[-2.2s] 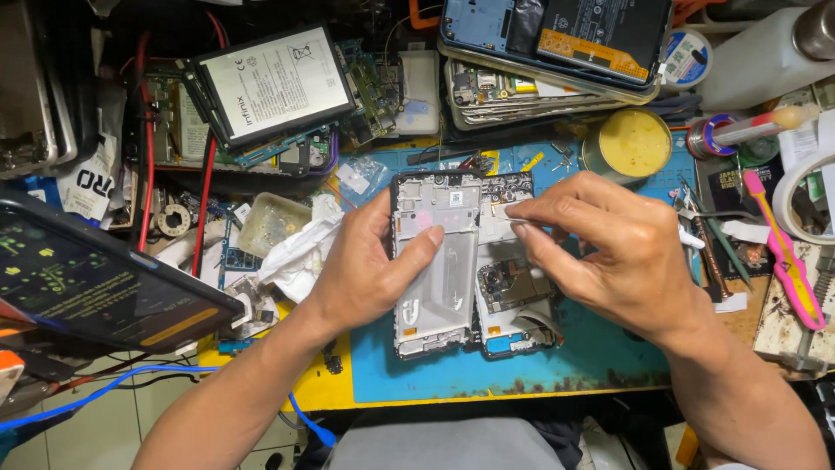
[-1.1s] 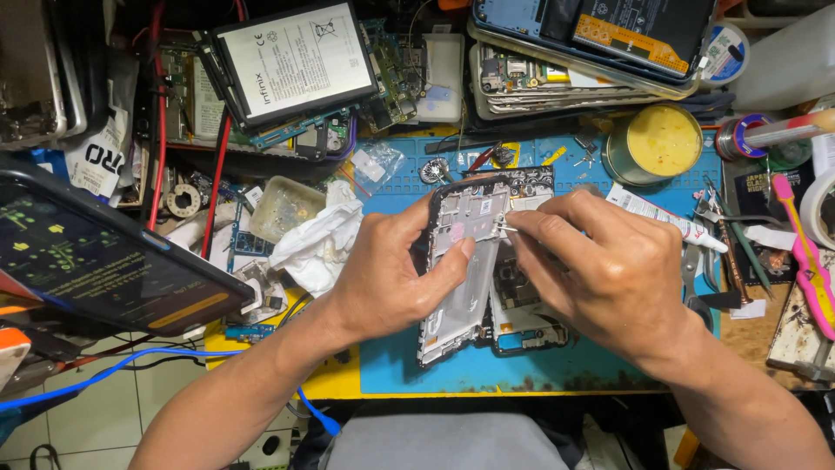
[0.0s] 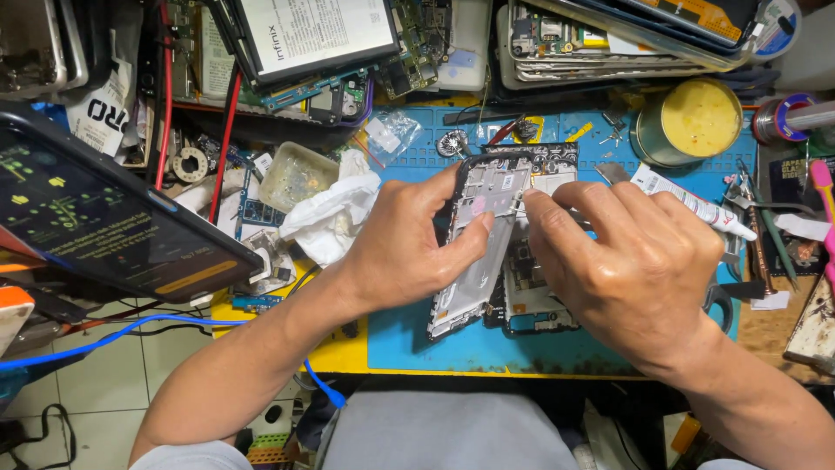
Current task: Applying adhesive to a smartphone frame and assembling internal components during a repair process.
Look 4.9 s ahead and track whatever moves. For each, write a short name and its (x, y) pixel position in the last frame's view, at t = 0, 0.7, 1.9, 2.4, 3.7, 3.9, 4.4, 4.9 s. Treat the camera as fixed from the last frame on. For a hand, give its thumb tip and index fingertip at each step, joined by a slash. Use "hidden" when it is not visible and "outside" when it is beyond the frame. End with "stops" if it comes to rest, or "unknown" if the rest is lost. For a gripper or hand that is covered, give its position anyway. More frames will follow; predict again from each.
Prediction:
silver phone midframe: (478, 245) (478, 239) (484, 242) (440, 232) (434, 247) (441, 249) (430, 244) (430, 244)
metal tweezers: (527, 210) (537, 197) (547, 197) (575, 186) (604, 209) stops
left hand: (487, 219)/(470, 215) (482, 210)/(474, 206) (488, 215)/(476, 210) (450, 200)/(467, 109) (454, 208)/(436, 154) (465, 202)/(445, 158) (552, 231)/(561, 200) (546, 219)/(570, 199)
right hand: (541, 199)/(539, 207) (534, 196)/(535, 187) (543, 194)/(558, 201) (565, 186)/(575, 189) (598, 214)/(600, 203) (595, 216)/(596, 202) (597, 214)/(601, 205) (599, 216)/(604, 207)

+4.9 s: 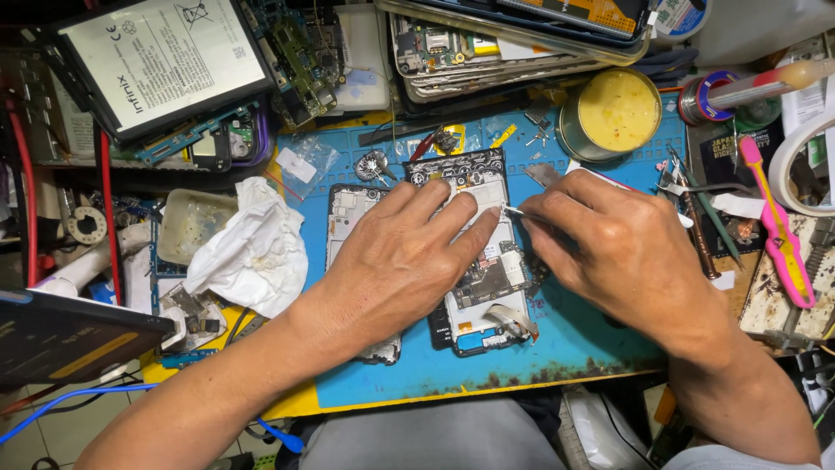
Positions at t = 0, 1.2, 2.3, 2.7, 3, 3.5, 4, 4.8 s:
metal tweezers: (530, 218) (527, 216) (527, 219) (522, 219) (518, 217) (511, 215) (516, 218) (509, 214)
left hand: (470, 233)/(492, 209) (473, 223)/(483, 216) (472, 227)/(489, 213) (473, 222)/(486, 215) (474, 223)/(484, 219) (470, 223)/(473, 225) stops
right hand: (528, 221)/(531, 211) (526, 220)/(529, 208) (527, 222)/(527, 215) (523, 225)/(529, 216) (524, 220)/(543, 227) stops

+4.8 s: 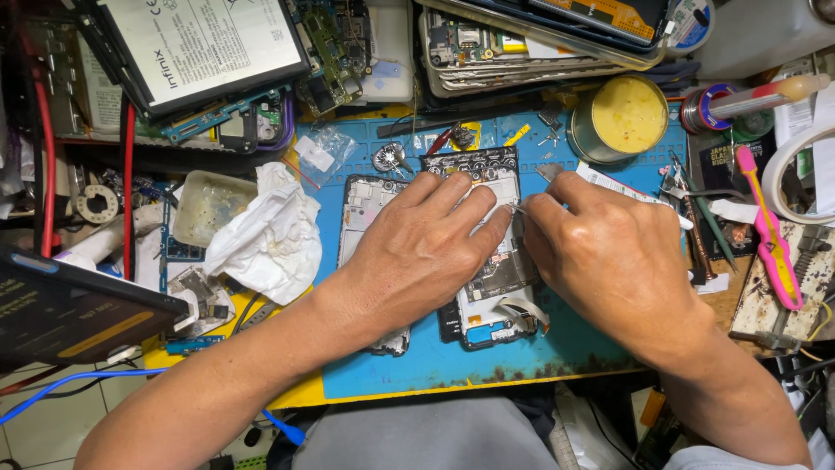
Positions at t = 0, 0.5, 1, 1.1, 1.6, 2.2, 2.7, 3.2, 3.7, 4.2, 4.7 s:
metal tweezers: (522, 210) (525, 210) (581, 194) (593, 227) (644, 213) (682, 181) (608, 252) (600, 258) stops
left hand: (486, 218)/(492, 219) (489, 217)/(494, 216) (488, 210)/(495, 211) (488, 209)/(502, 206) (487, 207)/(494, 211) (487, 209)/(500, 206) (486, 213)/(501, 202) (491, 211)/(499, 204) (489, 209)/(491, 212) (490, 212)/(502, 201) (489, 212)/(502, 206)
right hand: (536, 209)/(558, 228) (536, 207)/(559, 226) (551, 198)/(561, 179) (571, 192)/(551, 183) (658, 232)/(631, 116) (581, 197)/(603, 135) (543, 241)/(554, 216) (538, 237)/(549, 224) stops

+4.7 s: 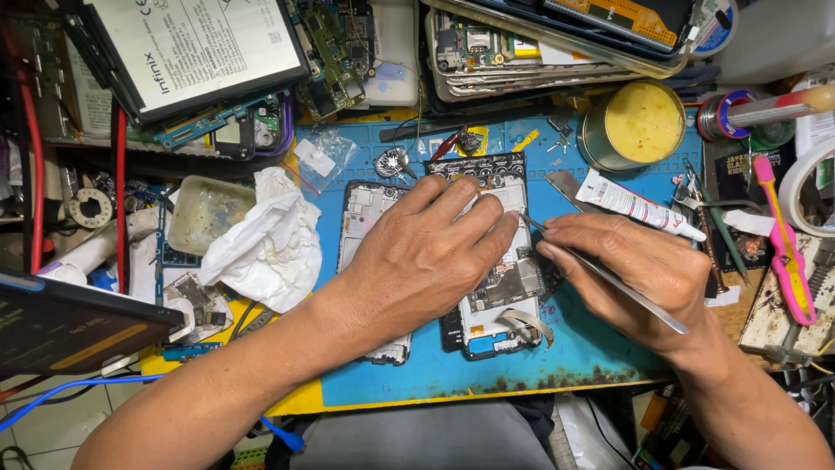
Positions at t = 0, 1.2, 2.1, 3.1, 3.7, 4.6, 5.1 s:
metal tweezers: (607, 274) (605, 269) (609, 264) (618, 270) (533, 246) (529, 221) (471, 234)
left hand: (492, 224)/(506, 218) (489, 225)/(506, 217) (383, 212)/(377, 160) (336, 195)/(357, 178) (362, 217)/(341, 195) (344, 274)/(331, 248) (341, 269)/(325, 238)
right hand: (543, 250)/(551, 238) (542, 242)/(549, 232) (543, 242)/(552, 232) (530, 247)/(544, 232) (460, 240)/(467, 221) (507, 267)/(479, 183) (474, 244)/(448, 230)

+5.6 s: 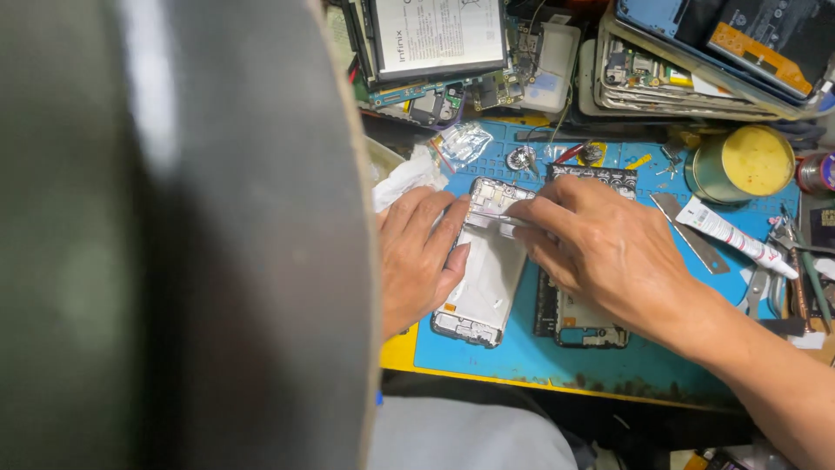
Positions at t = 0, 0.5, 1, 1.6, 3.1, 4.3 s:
metal tweezers: (511, 222) (511, 230) (495, 223) (487, 219) (609, 245) (593, 242)
left hand: (464, 243)/(465, 201) (464, 260)/(473, 233) (468, 264)/(477, 235) (466, 264)/(475, 236) (475, 265)/(479, 229) (544, 258)/(556, 206)
right hand: (522, 232)/(521, 215) (521, 251)/(507, 223) (491, 229)/(494, 221) (482, 223)/(485, 213) (598, 256)/(594, 238) (584, 236)/(581, 221)

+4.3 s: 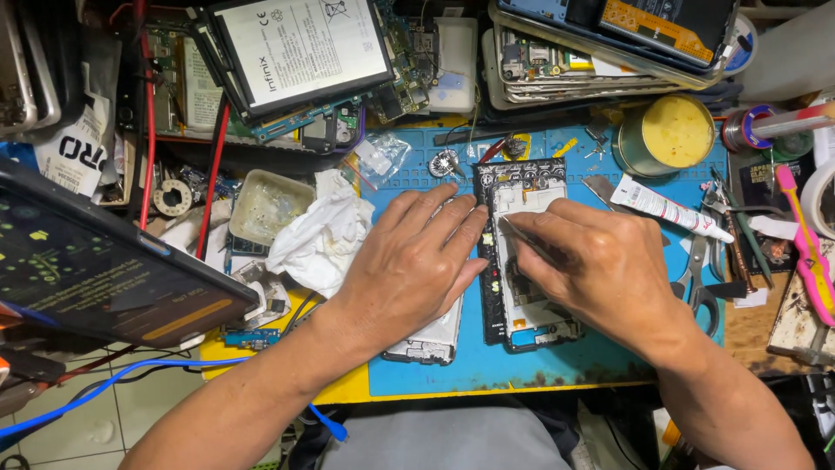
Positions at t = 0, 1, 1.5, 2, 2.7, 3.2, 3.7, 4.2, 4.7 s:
metal tweezers: (528, 240) (523, 241) (529, 238) (533, 219) (518, 222) stops
left hand: (483, 264)/(483, 211) (481, 262)/(481, 209) (483, 262)/(482, 211) (483, 251)/(494, 225) (483, 252)/(491, 221) (483, 252)/(490, 220) (479, 234)/(495, 222) (478, 229)/(499, 222) (489, 236)/(494, 222)
right hand: (519, 235)/(513, 220) (509, 237)/(509, 219) (525, 243)/(520, 226) (544, 233)/(539, 207) (536, 229)/(532, 216) (535, 228)/(527, 224) stops

